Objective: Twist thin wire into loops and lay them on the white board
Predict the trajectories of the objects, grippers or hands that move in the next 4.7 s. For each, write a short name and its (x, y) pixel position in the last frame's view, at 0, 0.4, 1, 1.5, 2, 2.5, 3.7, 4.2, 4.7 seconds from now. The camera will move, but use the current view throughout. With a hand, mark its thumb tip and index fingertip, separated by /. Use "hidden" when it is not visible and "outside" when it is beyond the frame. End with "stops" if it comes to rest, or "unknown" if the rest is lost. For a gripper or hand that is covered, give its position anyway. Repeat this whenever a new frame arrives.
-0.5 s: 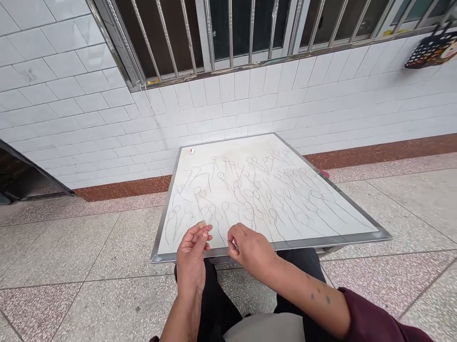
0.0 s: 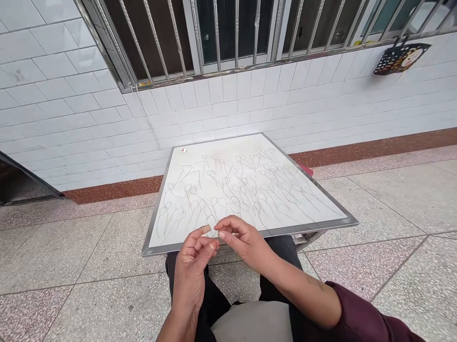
thin metal wire: (216, 237) (222, 236) (223, 239) (224, 241) (220, 238) (217, 238) (218, 253) (218, 251) (218, 246)
left hand: (214, 240)/(209, 227) (223, 243)/(215, 228) (218, 240)/(207, 226) (221, 238)/(213, 227) (212, 237)/(205, 225) (203, 244)/(201, 228) (218, 258)/(219, 235) (217, 257)/(214, 231) (205, 238)/(203, 221)
right hand: (219, 234)/(217, 232) (223, 235)/(223, 235) (225, 234)/(225, 236) (225, 236)/(224, 240) (228, 232)/(227, 234) (232, 229)/(227, 232) (233, 247)/(219, 256) (232, 244)/(219, 251) (234, 239)/(221, 245)

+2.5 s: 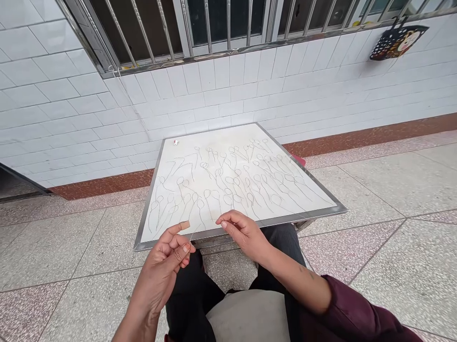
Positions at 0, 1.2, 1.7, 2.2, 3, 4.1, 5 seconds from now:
thin metal wire: (207, 233) (207, 250) (207, 247) (206, 242) (223, 234) (240, 230) (247, 232)
left hand: (191, 241)/(190, 224) (207, 255)/(209, 230) (205, 255)/(203, 226) (193, 236)/(191, 217) (214, 239)/(212, 217) (231, 237)/(229, 216) (242, 236)/(237, 215)
right hand: (223, 223)/(217, 226) (222, 242)/(208, 252) (222, 239)/(207, 247) (223, 234)/(209, 241) (230, 231)/(223, 233) (244, 229)/(238, 232) (252, 231)/(246, 232)

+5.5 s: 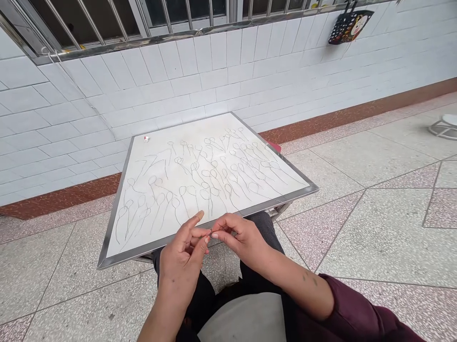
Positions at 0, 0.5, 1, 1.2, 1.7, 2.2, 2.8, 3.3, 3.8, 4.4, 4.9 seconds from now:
thin metal wire: (211, 236) (208, 236) (212, 237) (212, 238) (210, 241) (208, 244) (206, 252) (211, 261) (207, 263) (206, 242) (206, 238)
left hand: (207, 236)/(202, 215) (206, 232)/(197, 213) (209, 231)/(197, 212) (209, 230)/(197, 212) (204, 230)/(193, 211) (203, 230)/(193, 212) (201, 235)/(185, 210) (203, 239)/(194, 215) (193, 233)/(181, 212) (196, 232)/(188, 212) (199, 234)/(189, 216)
right hand: (213, 234)/(214, 237) (213, 234)/(211, 244) (213, 238)/(212, 241) (212, 240)/(213, 242) (213, 242)/(207, 244) (208, 246)/(204, 243) (207, 256)/(204, 255) (209, 260)/(202, 265) (206, 265)/(204, 271) (208, 241)/(204, 243) (209, 240)/(206, 245)

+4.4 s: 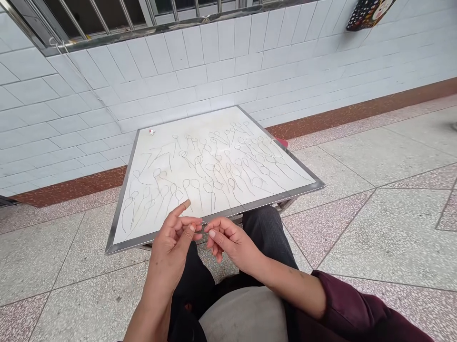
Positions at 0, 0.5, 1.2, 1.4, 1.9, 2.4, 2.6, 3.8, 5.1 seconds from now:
thin metal wire: (206, 232) (207, 228) (206, 225) (205, 225) (206, 222) (200, 228) (200, 231) (201, 241) (207, 234)
left hand: (197, 222)/(190, 203) (200, 224)/(191, 206) (197, 224)/(192, 207) (196, 224)/(191, 208) (167, 223)/(173, 213) (187, 234)/(187, 218) (183, 233)/(184, 217) (191, 242)/(187, 215) (181, 236)/(170, 212)
right hand: (208, 231)/(205, 233) (209, 230)/(207, 235) (210, 226)/(201, 226) (211, 226)/(200, 226) (213, 226)/(202, 223) (209, 229)/(199, 229) (211, 232)/(199, 233) (206, 240)/(196, 243) (209, 234)/(200, 235)

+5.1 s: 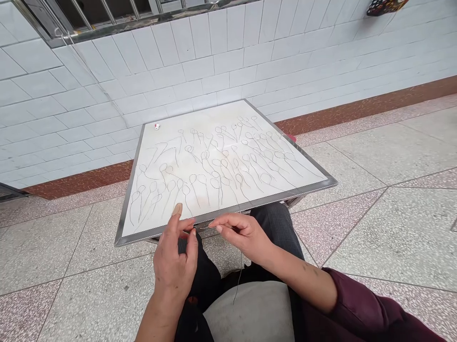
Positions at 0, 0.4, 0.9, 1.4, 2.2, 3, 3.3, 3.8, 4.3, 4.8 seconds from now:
thin metal wire: (216, 228) (215, 228) (214, 232) (215, 229) (217, 224) (216, 226) (217, 224) (221, 220) (215, 217) (217, 217)
left hand: (191, 230)/(179, 205) (196, 232)/(195, 208) (201, 233)/(191, 207) (196, 231)/(188, 205) (198, 226)/(187, 204) (205, 226)/(203, 204) (205, 230)/(207, 206) (199, 215)/(199, 196) (213, 218)/(213, 200) (213, 216)/(213, 198)
right hand: (218, 228)/(210, 229) (216, 228)/(208, 230) (217, 231)/(207, 233) (217, 229)/(208, 230) (219, 225)/(211, 228) (218, 227)/(212, 229) (219, 227)/(218, 228) (222, 221)/(224, 225) (216, 215)/(217, 222) (217, 219)/(215, 220)

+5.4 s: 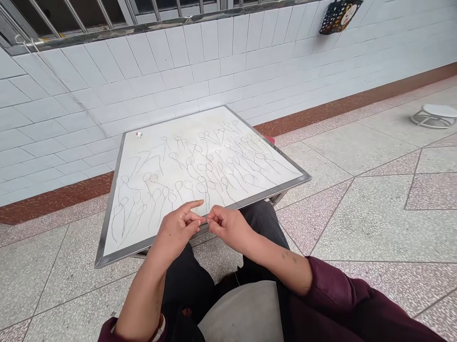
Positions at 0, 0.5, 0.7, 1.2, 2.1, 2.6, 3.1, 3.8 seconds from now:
thin metal wire: (208, 220) (209, 218) (216, 236) (215, 237) (209, 222) (208, 223) (207, 223) (205, 229)
left hand: (203, 220)/(204, 204) (202, 220)/(204, 204) (201, 219)/(202, 202) (203, 219)/(203, 201) (202, 216)/(199, 196) (202, 219)/(200, 199) (179, 212)/(175, 198) (202, 226)/(193, 209)
right hand: (211, 224)/(211, 226) (210, 218)/(208, 222) (209, 217)/(208, 223) (209, 219)/(209, 229) (208, 220)/(205, 225) (207, 223)/(206, 227) (207, 221)/(207, 227) (203, 227)/(207, 236)

